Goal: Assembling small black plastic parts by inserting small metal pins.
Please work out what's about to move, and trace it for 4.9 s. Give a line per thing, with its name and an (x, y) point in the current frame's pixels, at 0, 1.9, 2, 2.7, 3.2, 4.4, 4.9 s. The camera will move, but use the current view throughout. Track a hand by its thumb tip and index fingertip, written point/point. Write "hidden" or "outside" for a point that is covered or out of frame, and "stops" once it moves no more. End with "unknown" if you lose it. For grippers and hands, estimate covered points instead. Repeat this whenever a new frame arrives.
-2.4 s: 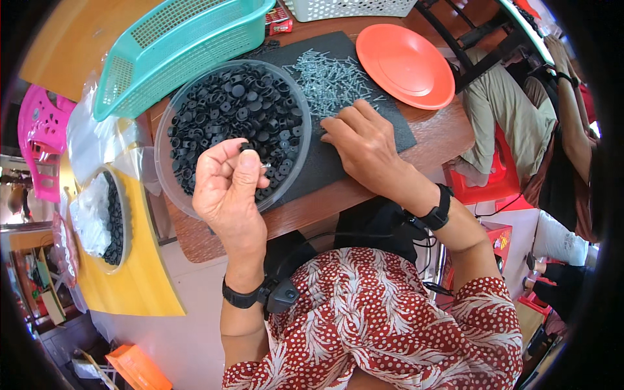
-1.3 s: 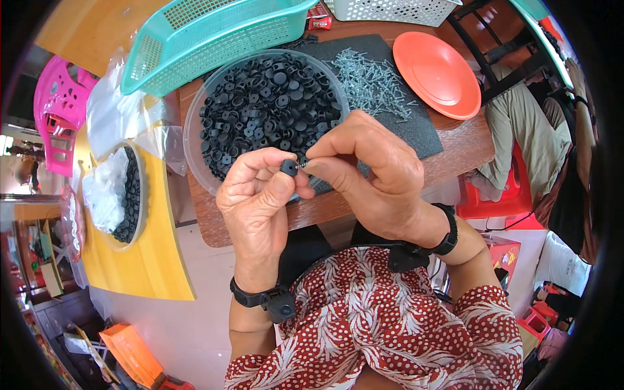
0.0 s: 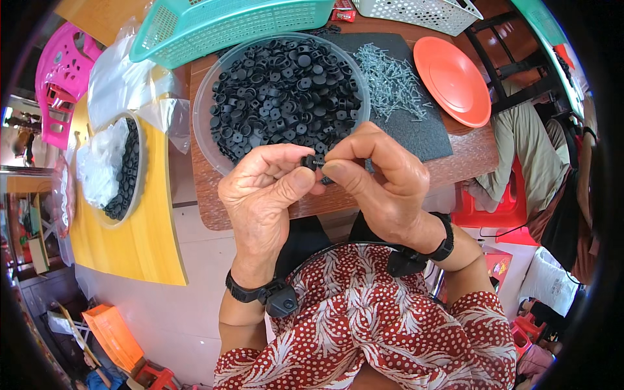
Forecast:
small black plastic disc: (309, 163) (248, 159) (248, 158) (278, 162) (297, 164) stops
small metal pin: (319, 162) (256, 155) (257, 154) (286, 159) (307, 159) stops
small black plastic cap: hidden (284, 132) (285, 135) (297, 158) (312, 151) stops
left hand: (311, 170)/(303, 151) (251, 164)/(241, 152) (251, 164)/(241, 151) (278, 173)/(267, 152) (300, 172)/(281, 151) (306, 167)/(287, 156) (310, 167)/(289, 152)
right hand: (331, 168)/(338, 164) (295, 142)/(291, 130) (296, 146)/(292, 132) (309, 165)/(299, 144) (324, 154)/(311, 135) (320, 155)/(309, 135) (320, 152)/(306, 137)

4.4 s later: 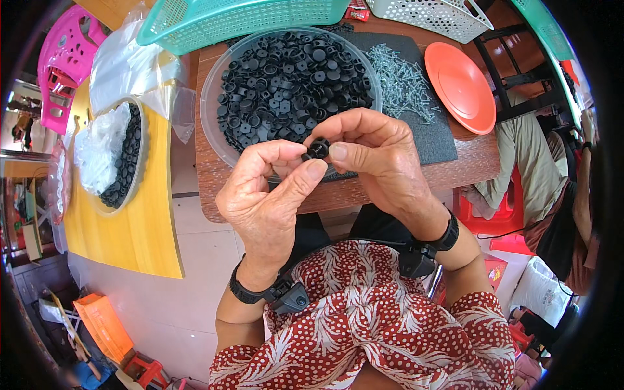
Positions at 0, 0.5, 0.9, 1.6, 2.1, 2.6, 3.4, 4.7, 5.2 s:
small black plastic disc: (308, 158) (309, 157) (314, 158) (315, 159) (312, 159) (311, 160) (317, 160) (325, 158) hidden
small black plastic cap: (319, 147) (319, 146) (320, 145) (319, 146) (318, 146) (317, 147) (320, 148) (327, 150) (330, 154)
left hand: (318, 161)/(299, 149) (322, 161)/(301, 145) (327, 162)/(304, 140) (329, 163)/(305, 135) (326, 163)/(301, 131) (325, 164)/(298, 132) (329, 162)/(308, 132) (337, 164)/(319, 135) (340, 169)/(323, 138)
right hand: (332, 150)/(322, 129) (332, 148)/(319, 131) (334, 145)/(320, 129) (332, 146)/(322, 131) (330, 148)/(320, 131) (330, 148)/(320, 132) (334, 150)/(321, 134) (341, 151)/(332, 140) (342, 151)/(336, 142)

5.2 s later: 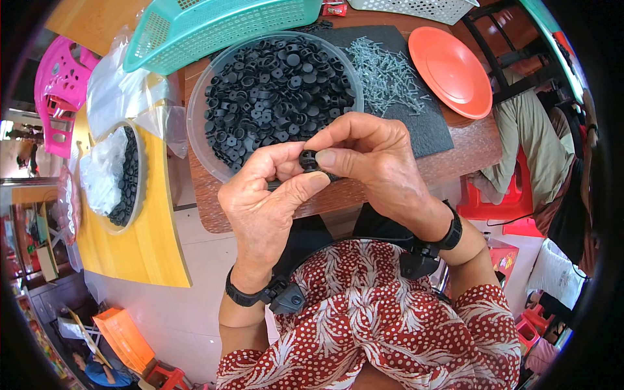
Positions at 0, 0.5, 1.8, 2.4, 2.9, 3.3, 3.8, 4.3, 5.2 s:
small black plastic cap: (309, 160) (317, 163) (323, 160) (330, 154) hidden hidden hidden hidden hidden
left hand: (321, 174)/(301, 145) (333, 176)/(311, 158) (338, 170)/(318, 158) (343, 165)/(318, 154) (297, 161)/(279, 137) (228, 154)/(218, 143) (241, 142)/(239, 131) (256, 132)/(251, 124) (250, 120)/(247, 105)
right hand: (322, 156)/(315, 147) (327, 158)/(324, 151) (337, 154)/(331, 149) (339, 157)/(335, 149) outside outside unknown

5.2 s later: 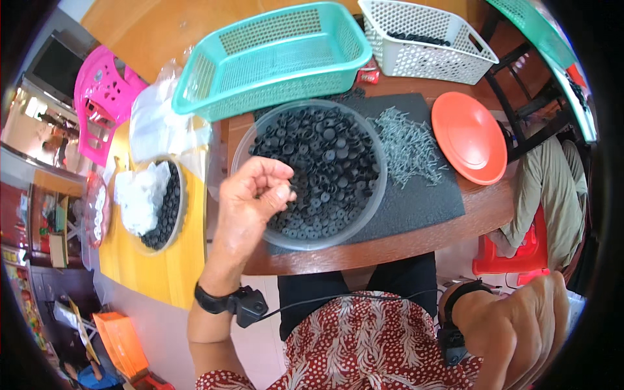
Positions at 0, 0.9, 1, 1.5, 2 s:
left hand: (290, 184)/(288, 170) (259, 124)/(258, 120) (260, 151)/(260, 143) (285, 186)/(285, 173) (288, 191)/(287, 176)

